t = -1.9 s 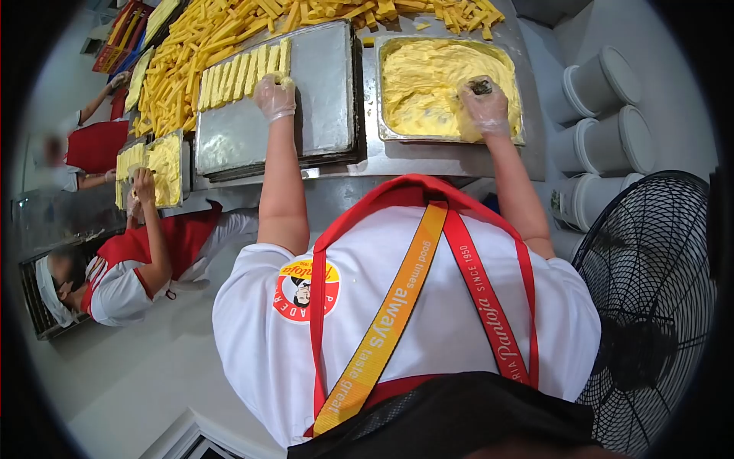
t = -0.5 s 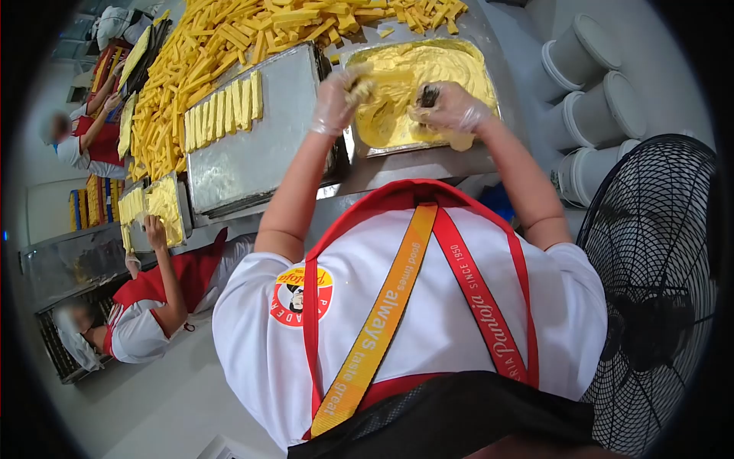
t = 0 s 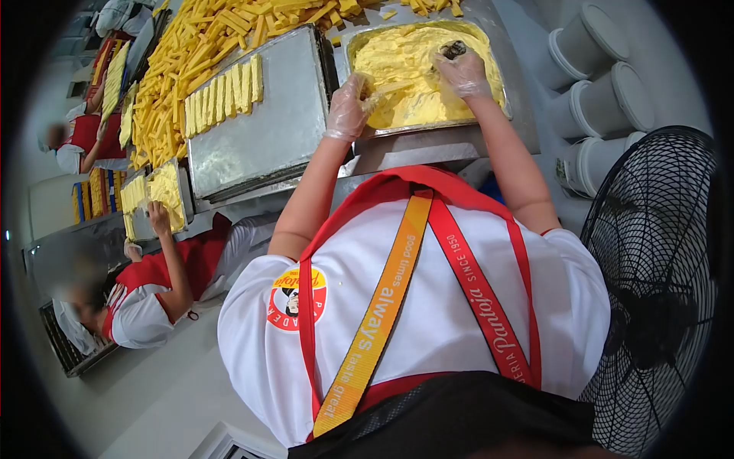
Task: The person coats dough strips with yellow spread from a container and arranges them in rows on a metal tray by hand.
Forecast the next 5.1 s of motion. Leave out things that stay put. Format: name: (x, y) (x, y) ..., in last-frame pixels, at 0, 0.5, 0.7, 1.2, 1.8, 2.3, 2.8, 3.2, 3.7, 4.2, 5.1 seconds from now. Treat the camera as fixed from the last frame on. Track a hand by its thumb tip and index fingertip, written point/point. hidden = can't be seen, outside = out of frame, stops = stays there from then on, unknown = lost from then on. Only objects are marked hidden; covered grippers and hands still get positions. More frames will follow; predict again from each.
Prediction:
black-handled spatula: (451, 53) (452, 54) (449, 57) (458, 67) (447, 52) (422, 89) (425, 79) (440, 66) (445, 50) (433, 60) (452, 68)
yellow dough strip: (396, 86) (396, 84) (391, 91) (263, 70) stops
yellow dough strip: hidden hidden hidden hidden hidden hidden (375, 43) (384, 94) (388, 87) (381, 92) (280, 77)
left hand: (382, 96)/(369, 84) (380, 100)/(374, 88) (377, 99)/(369, 93) (268, 84)/(260, 87) (309, 26)/(291, 19) (323, 18)/(328, 10) (369, 58)/(360, 44) (377, 106)/(372, 87) (374, 99)/(363, 77) (372, 98)/(372, 98) (278, 81)/(262, 85)
right hand: (431, 57)/(443, 54) (432, 58)/(438, 55) (431, 59)/(439, 56) (439, 67)/(449, 66) (433, 54)/(443, 48) (412, 96)/(417, 86) (412, 91)/(419, 87) (426, 79)/(438, 76) (422, 55)/(436, 60) (415, 67)/(420, 62) (432, 73)/(441, 68)

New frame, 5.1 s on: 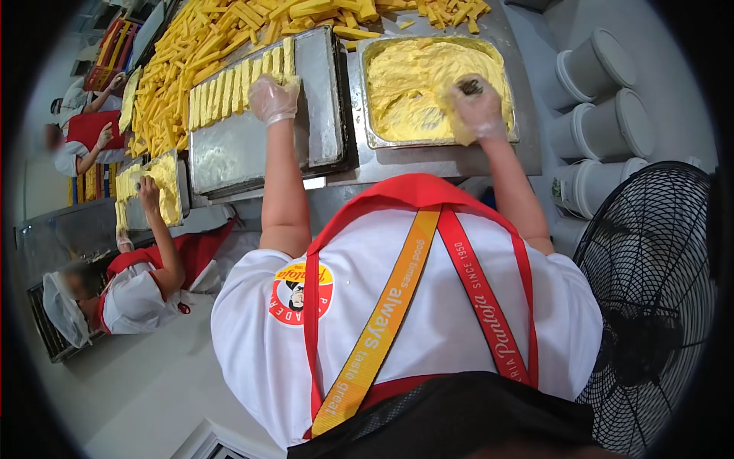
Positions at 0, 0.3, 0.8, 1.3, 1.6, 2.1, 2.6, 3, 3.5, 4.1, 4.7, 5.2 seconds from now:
black-handled spatula: (468, 88) (471, 68) (447, 83) (444, 99) (471, 74) (464, 84) (475, 85) (476, 87) (467, 71) (438, 111) (471, 64) (458, 73)
yellow dough strip: (292, 78) (290, 61) stops
yellow dough strip: hidden hidden (390, 2) (411, 69) (411, 102) (409, 108) (408, 110) (301, 59) stops
yellow dough strip: hidden hidden hidden hidden hidden hidden hidden hidden hidden (351, 3) (405, 97) (400, 97)
left hand: (290, 82)/(274, 84) (345, 27)/(329, 12) (373, 20)/(383, 6) (384, 67)/(387, 55) (392, 108)/(385, 83) (400, 112)/(388, 94) (391, 110)/(379, 106) (307, 76)/(295, 77) (372, 36)/(357, 18) (359, 8)/(349, 3) (392, 105)/(382, 83) (386, 104)/(374, 89)
right hand: (448, 91)/(457, 86) (450, 77)/(457, 77) (433, 85)/(442, 77) (432, 111)/(436, 103) (452, 74)/(459, 75) (447, 87)/(452, 83) (457, 88)/(466, 87) (458, 87)/(468, 87) (454, 73)/(462, 69) (430, 112)/(434, 105) (459, 66)/(472, 58) (436, 79)/(444, 77)

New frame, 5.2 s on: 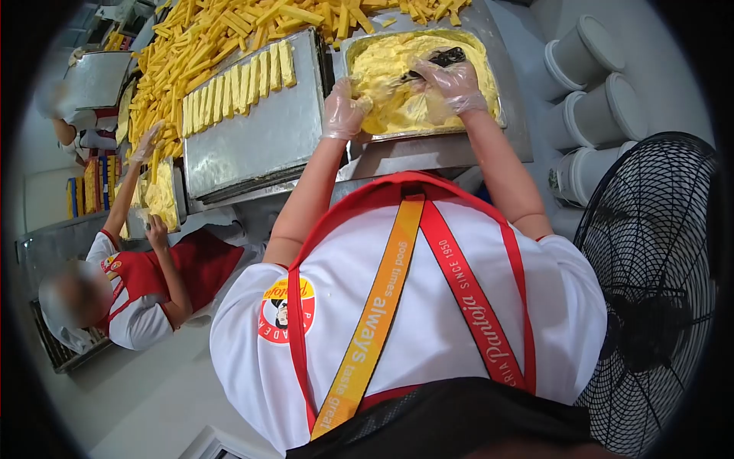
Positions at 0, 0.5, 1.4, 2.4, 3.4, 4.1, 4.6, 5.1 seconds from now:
black-handled spatula: (437, 61) (436, 55) (452, 59) (420, 77) (454, 59) (461, 69) (449, 66) (465, 73)
yellow dough strip: (383, 91) (386, 92) (371, 87) hidden (298, 58) stops
yellow dough strip: hidden hidden hidden hidden (397, 92) (400, 94) (396, 97) (307, 55)
left hand: (370, 98)/(358, 84) (367, 105)/(366, 87) (364, 99)/(354, 91) (312, 18)/(320, 7) (383, 103)/(377, 85) (382, 105)/(376, 99) (383, 110)/(384, 102) (314, 72)/(305, 76)
right hand: (416, 68)/(425, 67) (416, 61)/(432, 64) (436, 65)/(449, 68) (413, 79)/(415, 69) (437, 62)/(452, 59) (439, 72)/(449, 76) (430, 70)/(441, 66) (445, 75)/(459, 83)

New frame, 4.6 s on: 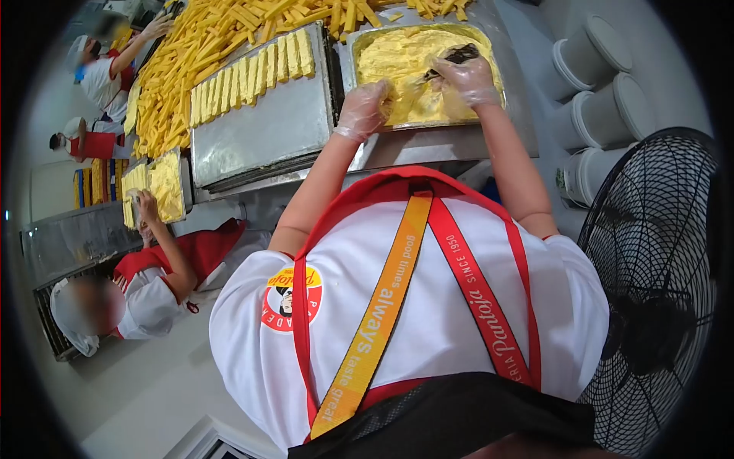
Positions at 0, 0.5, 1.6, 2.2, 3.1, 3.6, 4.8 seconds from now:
black-handled spatula: (453, 59) (470, 67) (453, 59) (461, 56) (456, 59) (467, 61) (369, 115)
yellow dough strip: (401, 88) (313, 47) stops
yellow dough strip: hidden hidden (355, 5) (394, 69) (401, 81) (319, 79) (195, 158)
left hand: (388, 102)/(389, 93) (320, 64)/(311, 68) (366, 14)/(352, 14) (386, 86)/(378, 68) (386, 86)/(378, 84) (304, 102)/(295, 98) (238, 125)/(229, 128)
right hand: (434, 62)/(445, 59) (450, 68)/(465, 77) (440, 59)/(449, 55) (442, 61)/(444, 57) (439, 59)/(445, 56) (445, 65)/(462, 72) (368, 99)/(371, 91)

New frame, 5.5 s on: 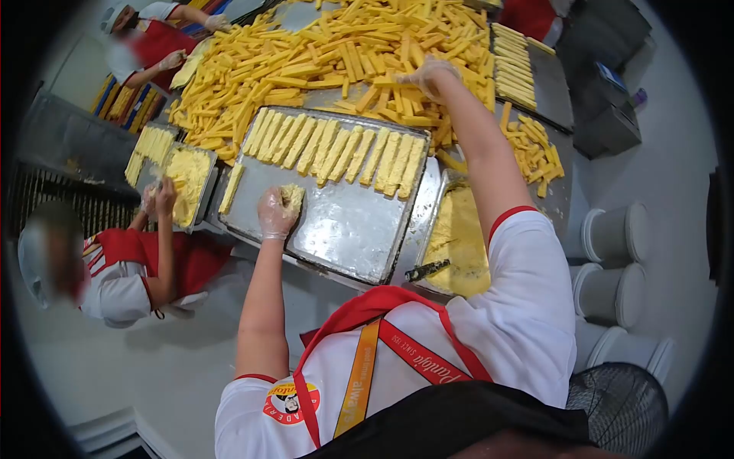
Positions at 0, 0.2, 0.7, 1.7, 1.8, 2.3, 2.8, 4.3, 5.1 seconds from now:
bunch of dough strips: hidden hidden hidden hidden hidden hidden hidden (478, 112) (464, 199)
right hand: (399, 78)/(430, 54) (395, 91)/(416, 60) (417, 94)/(432, 68) (477, 121)/(493, 108) (476, 118)/(488, 115) (462, 147)/(481, 117) (468, 154)/(481, 123) (468, 144)/(469, 136) (442, 151)/(454, 132)

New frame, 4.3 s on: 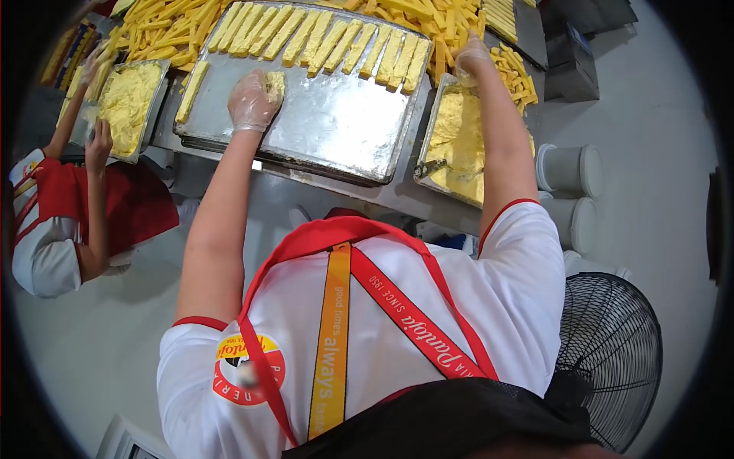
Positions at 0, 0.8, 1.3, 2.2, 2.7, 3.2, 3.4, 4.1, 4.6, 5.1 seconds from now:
bunch of dough strips: (470, 32) (464, 103) stops
bunch of dough strips: hidden hidden hidden (449, 16) (445, 27) (506, 42) (456, 85) (464, 97) stops
right hand: (461, 57)/(460, 50) (459, 52)/(465, 40) (476, 45)/(474, 32) (443, 32)/(458, 14) (435, 34)/(447, 28) (493, 61)/(511, 34) (467, 114)/(472, 79) (483, 60)/(496, 45) (482, 74)/(485, 54) (490, 76)/(491, 57)

